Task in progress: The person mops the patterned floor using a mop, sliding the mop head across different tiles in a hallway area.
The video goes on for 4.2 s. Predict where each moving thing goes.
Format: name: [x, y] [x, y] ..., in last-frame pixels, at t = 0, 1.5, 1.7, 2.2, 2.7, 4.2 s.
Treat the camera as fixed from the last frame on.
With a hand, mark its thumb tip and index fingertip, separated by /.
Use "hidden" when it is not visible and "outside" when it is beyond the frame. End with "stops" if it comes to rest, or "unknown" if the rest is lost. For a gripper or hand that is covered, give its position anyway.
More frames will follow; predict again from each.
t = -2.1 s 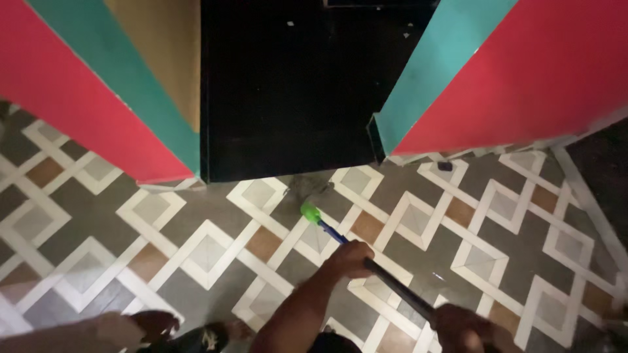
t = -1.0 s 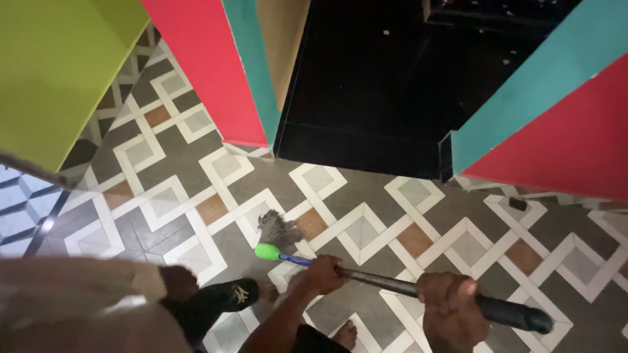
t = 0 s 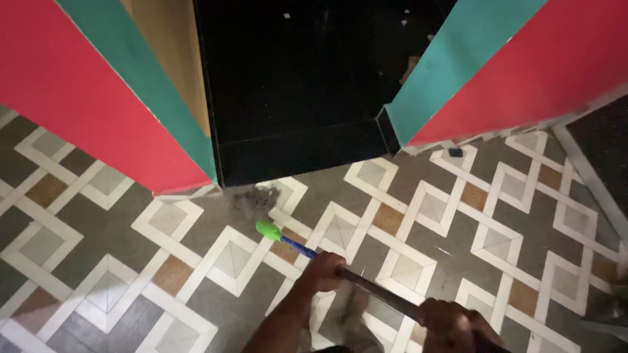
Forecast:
string mop with green head and metal handle: [348, 275] [322, 284] [310, 289] [293, 282] [314, 293] [195, 301]
left hand: [346, 277]/[339, 273] [325, 293]/[322, 285] [315, 299]/[314, 290] [307, 283]/[300, 278] [320, 292]/[314, 278] [237, 309]/[230, 308]
right hand: [461, 312]/[443, 330] [438, 312]/[429, 312] [372, 304]/[367, 310] [369, 290]/[365, 319] [383, 305]/[373, 328] outside

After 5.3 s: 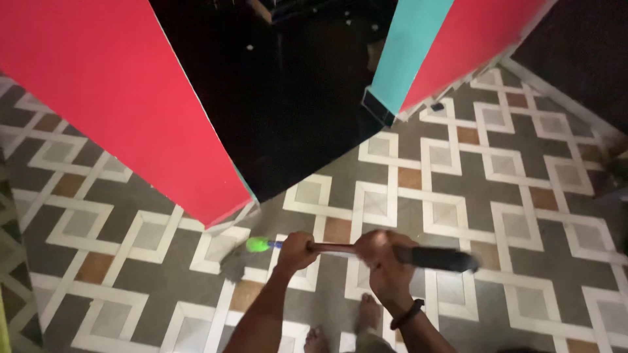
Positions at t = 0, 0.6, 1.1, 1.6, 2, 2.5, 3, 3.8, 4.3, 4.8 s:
string mop with green head and metal handle: [320, 247] [291, 250] [321, 237] [388, 221] [396, 193] [429, 159] [479, 123] [515, 109] [554, 95] [574, 101]
left hand: [319, 250]/[310, 250] [298, 256]/[290, 259] [320, 246]/[317, 247] [381, 234]/[375, 232] [370, 216]/[367, 218] [400, 184]/[396, 185] [469, 147]/[455, 147] [482, 139]/[474, 140] [520, 120]/[515, 119] [527, 138]/[520, 138]
right hand: [393, 230]/[382, 248] [319, 228]/[328, 253] [386, 219]/[372, 243] [451, 211]/[440, 231] [494, 141]/[478, 167] [542, 105]/[526, 127] [550, 99]/[547, 125] [621, 49]/[607, 71] outside outside

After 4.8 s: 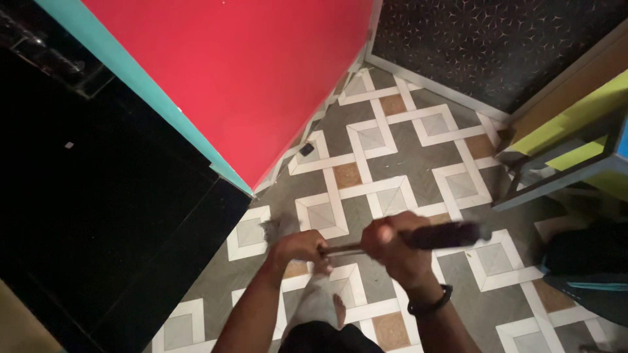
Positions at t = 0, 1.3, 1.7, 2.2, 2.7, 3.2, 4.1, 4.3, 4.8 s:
string mop with green head and metal handle: [334, 251] [369, 153] [338, 123] [368, 141] [381, 173] [384, 171] [380, 188] [389, 170] [399, 173]
left hand: [327, 272]/[325, 265] [370, 173]/[367, 173] [342, 138]/[336, 147] [359, 160]/[353, 166] [363, 186]/[359, 188] [366, 181]/[362, 183] [364, 207]/[358, 208] [371, 186]/[368, 187] [382, 196]/[377, 195]
right hand: [378, 237]/[385, 258] [400, 110]/[401, 118] [348, 38]/[355, 63] [399, 77]/[399, 104] [484, 78]/[482, 114] [500, 116]/[482, 148] [470, 96]/[464, 131] [504, 91]/[488, 126] [498, 76]/[489, 107]

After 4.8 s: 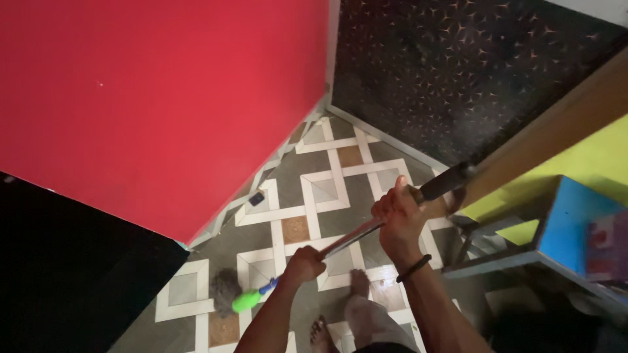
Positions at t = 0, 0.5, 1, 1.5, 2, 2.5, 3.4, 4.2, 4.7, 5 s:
string mop with green head and metal handle: [328, 251] [315, 218] [358, 175] [357, 160] [409, 124] [416, 122] [412, 104] [404, 111] [415, 104] [391, 116]
left hand: [322, 264]/[319, 262] [307, 226]/[303, 231] [356, 197]/[351, 195] [347, 187]/[344, 189] [406, 141]/[398, 145] [415, 160]/[405, 158] [411, 120]/[401, 116] [398, 137]/[390, 133] [404, 126]/[402, 127] [379, 141]/[372, 145]
right hand: [404, 176]/[398, 204] [389, 171]/[381, 198] [403, 110]/[396, 134] [431, 65]/[420, 97] [505, 72]/[484, 100] [490, 10]/[474, 52] [508, 76]/[483, 94] [505, 19]/[485, 56] [521, 11]/[511, 32] [490, 10]/[495, 26]

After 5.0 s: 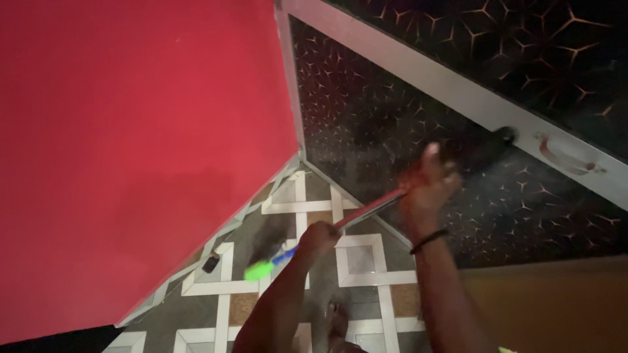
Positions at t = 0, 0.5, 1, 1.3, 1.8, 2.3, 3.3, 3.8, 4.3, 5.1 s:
string mop with green head and metal handle: [342, 225] [323, 231] [347, 233] [360, 254] [367, 285] [338, 352] outside outside outside outside
left hand: [336, 237]/[330, 240] [313, 244]/[305, 247] [348, 243]/[343, 239] [357, 249]/[354, 252] [371, 279]/[366, 277] [336, 333]/[329, 328] outside outside outside outside
right hand: [439, 146]/[445, 161] [399, 153]/[395, 181] [401, 170]/[403, 195] [467, 218]/[461, 248] [465, 267]/[452, 291] [440, 312]/[434, 349] outside outside outside outside

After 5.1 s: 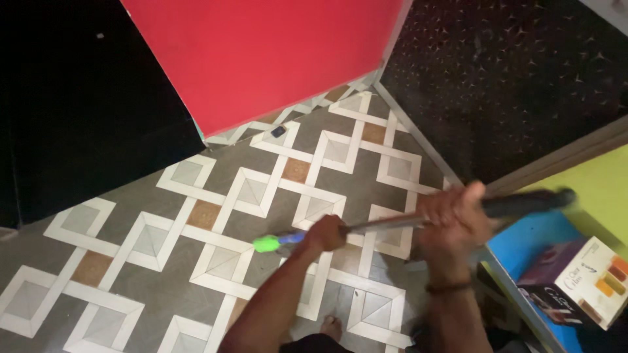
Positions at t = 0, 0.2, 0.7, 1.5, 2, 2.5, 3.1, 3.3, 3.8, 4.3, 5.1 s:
string mop with green head and metal handle: [351, 228] [330, 219] [355, 244] [367, 253] [411, 271] [383, 263] [412, 270] [406, 278] [325, 289] [342, 301] outside
left hand: [342, 237]/[344, 235] [322, 224]/[320, 225] [354, 235]/[338, 242] [368, 239]/[358, 251] [416, 265]/[407, 262] [382, 263]/[377, 256] [413, 251]/[403, 248] [406, 269]/[397, 263] [324, 268]/[322, 267] [340, 282]/[339, 279] [299, 324]/[294, 327]
right hand: [481, 190]/[460, 215] [453, 190]/[429, 212] [464, 241]/[447, 260] [444, 249]/[446, 267] [478, 276]/[469, 277] [477, 260]/[462, 278] [525, 334]/[501, 352] [506, 315]/[489, 333] [399, 346]/[396, 342] [455, 309]/[454, 337] outside

